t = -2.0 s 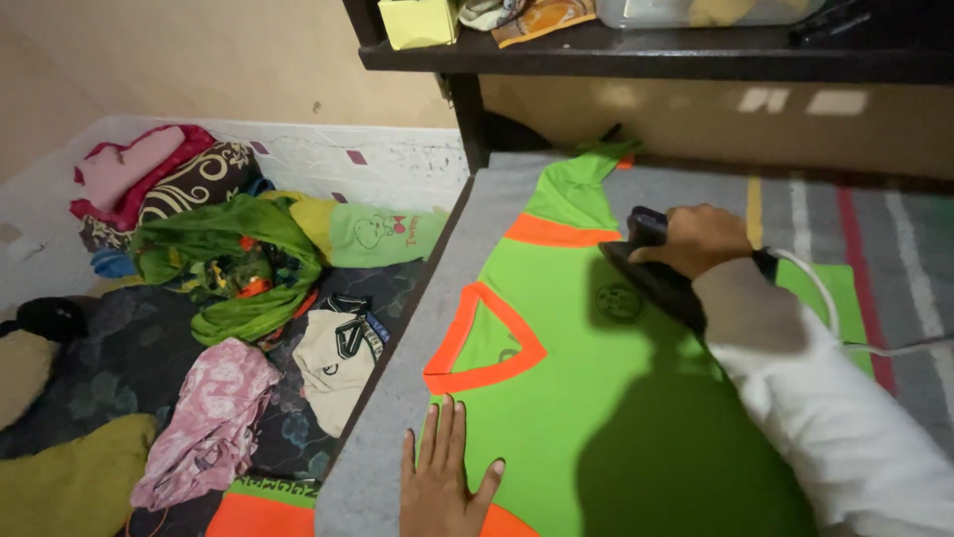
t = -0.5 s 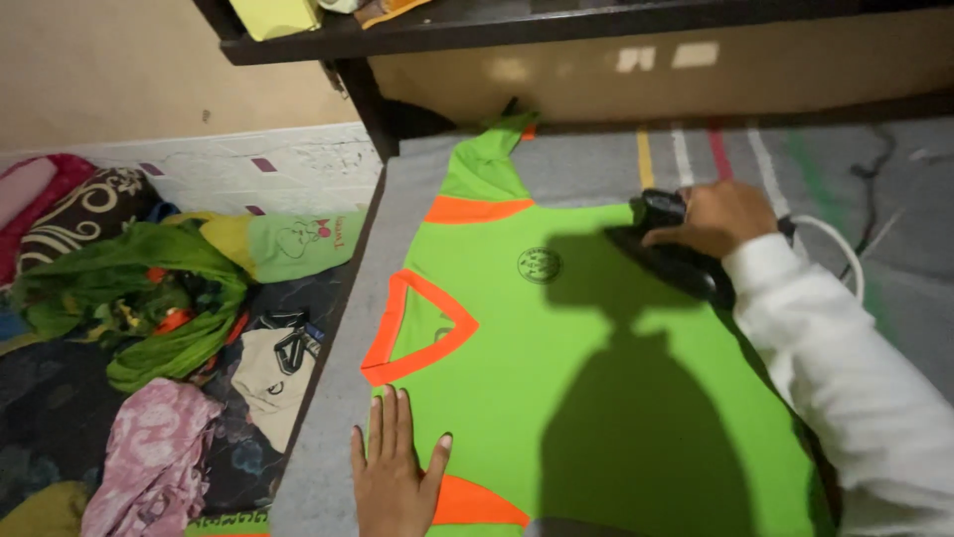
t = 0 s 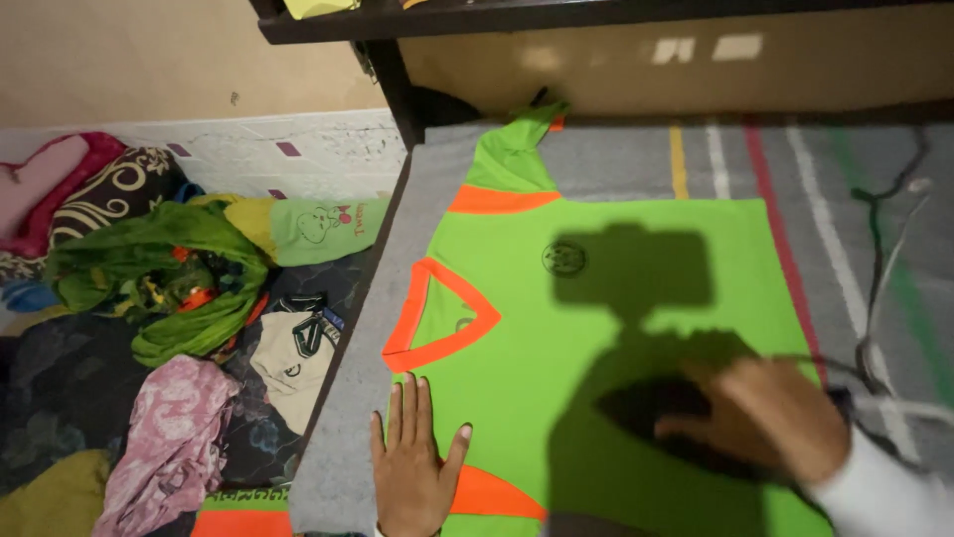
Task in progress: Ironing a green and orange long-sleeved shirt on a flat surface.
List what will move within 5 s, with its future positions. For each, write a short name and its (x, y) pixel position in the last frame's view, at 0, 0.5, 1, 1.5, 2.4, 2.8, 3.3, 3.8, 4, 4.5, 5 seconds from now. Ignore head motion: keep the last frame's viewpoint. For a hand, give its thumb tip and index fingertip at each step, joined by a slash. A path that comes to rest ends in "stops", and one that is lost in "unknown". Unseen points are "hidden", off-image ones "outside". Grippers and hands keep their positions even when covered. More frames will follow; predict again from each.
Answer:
black clothes iron: (708, 425) (639, 290) (602, 304) (550, 408) (544, 444) (763, 424) (581, 335) (752, 340) (781, 338) (687, 326) (674, 319)
left hand: (466, 429)/(416, 381) (469, 430)/(420, 383) (467, 430)/(421, 385) (426, 411)/(414, 380) (419, 402)/(410, 364) (479, 399)/(456, 360) (487, 399)/(450, 356) (489, 405)/(452, 358) (491, 408)/(454, 360) (490, 417)/(453, 363) (500, 398)/(472, 350)
right hand: (667, 422)/(692, 370) (598, 295)/(630, 262) (559, 308)/(581, 265) (505, 414)/(512, 356) (502, 446)/(512, 379) (712, 399)/(740, 360) (537, 329)/(566, 292) (696, 322)/(742, 288) (720, 320)/(772, 288) (638, 318)/(672, 282) (631, 314)/(663, 280)

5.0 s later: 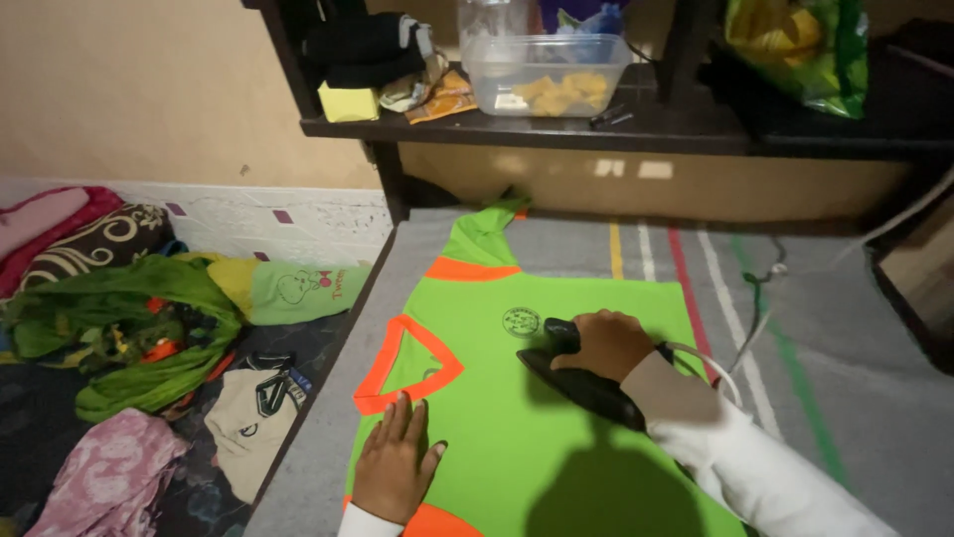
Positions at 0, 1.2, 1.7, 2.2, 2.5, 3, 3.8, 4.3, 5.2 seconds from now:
black clothes iron: (589, 374) (539, 333) (622, 298) (657, 470) (690, 478) (802, 388) (804, 413) stops
green and orange long-sleeved shirt: (537, 410) (537, 410) (537, 410) (537, 410) (537, 410) (537, 410) (537, 410) (534, 407) (545, 369)
left hand: (440, 448)/(418, 400) (489, 433)/(456, 367) (489, 430)/(454, 365) (486, 428)/(456, 367) (475, 444)/(453, 384) (452, 467)/(428, 409) (378, 527)/(331, 492) unknown
right hand: (556, 370)/(584, 344) (503, 335)/(522, 308) (582, 287)/(610, 271) (620, 477)/(634, 427) (644, 464)/(667, 426) (731, 367)/(755, 329) outside outside (703, 418)/(695, 399)

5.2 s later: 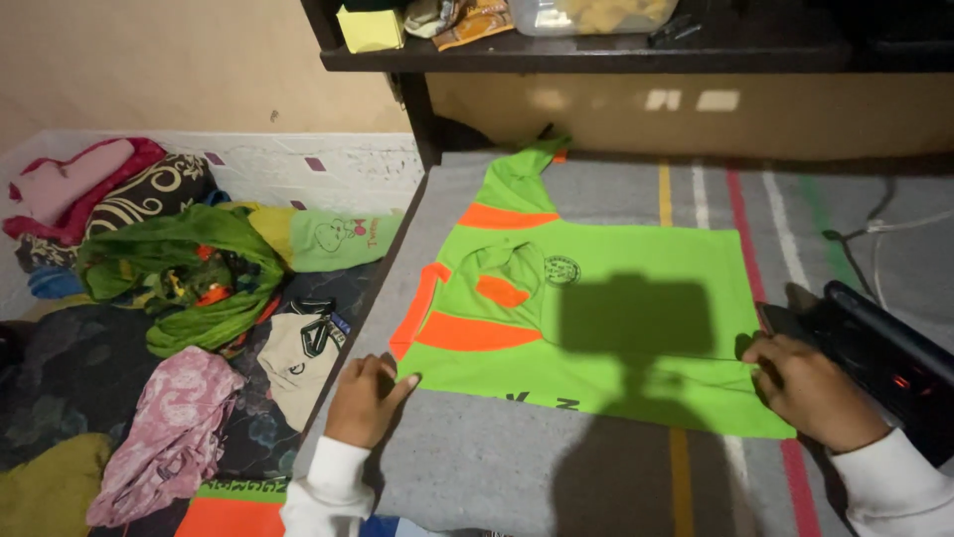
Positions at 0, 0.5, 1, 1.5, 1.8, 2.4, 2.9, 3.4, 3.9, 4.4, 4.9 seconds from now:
black clothes iron: (872, 365) (850, 383) (704, 425) (475, 383) (655, 407) (727, 425) (693, 415) (648, 393) (704, 406) (692, 408) (569, 385)
left hand: (413, 379)/(388, 378) (397, 378)/(389, 377) (393, 376)/(381, 374) (391, 372)/(369, 369) (388, 373)/(368, 370) (559, 395)/(564, 382) (461, 383)/(463, 379) (511, 379)/(513, 372) (551, 400)/(552, 395) (467, 387)/(464, 384) (381, 368)/(370, 375)
right hand: (757, 371)/(750, 352) (804, 330)/(862, 319) (651, 413)/(662, 348) (440, 393)/(448, 345) (599, 387)/(611, 340) (670, 395)/(693, 339) (647, 397)/(657, 342) (599, 379)/(613, 327) (645, 381)/(669, 336) (639, 389)/(651, 335) (530, 389)/(535, 339)

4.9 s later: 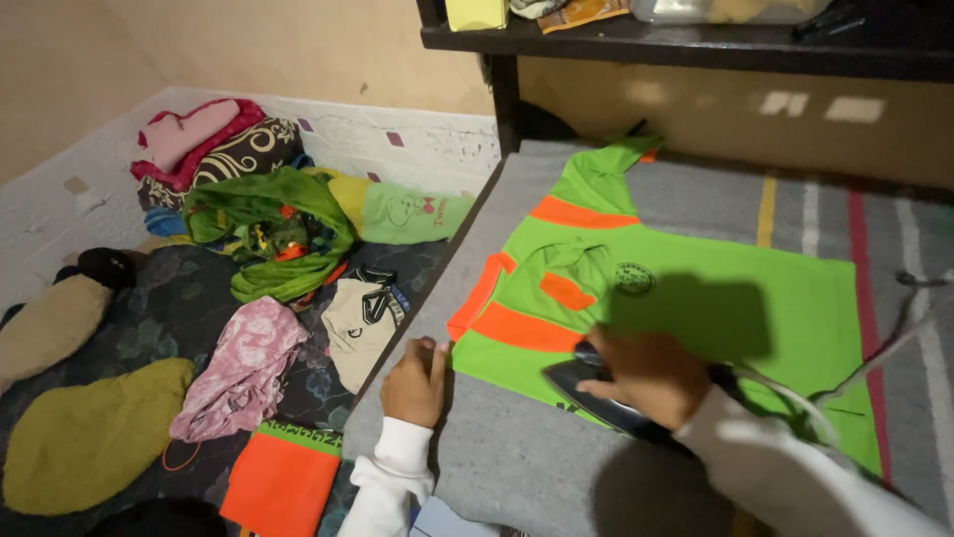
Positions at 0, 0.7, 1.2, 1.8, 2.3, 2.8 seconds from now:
black clothes iron: (634, 395) (635, 410) (552, 383) (613, 391) (837, 480) (768, 427)
left hand: (442, 346)/(430, 351) (447, 358)/(432, 348) (441, 354)/(413, 346) (451, 337)/(435, 323) (542, 412)/(530, 352) (539, 408)/(519, 345)
right hand: (589, 392)/(601, 342) (581, 408)/(589, 350) (503, 375)/(517, 330) (559, 382)/(576, 334) (768, 439)/(810, 406) (694, 394)/(720, 363)

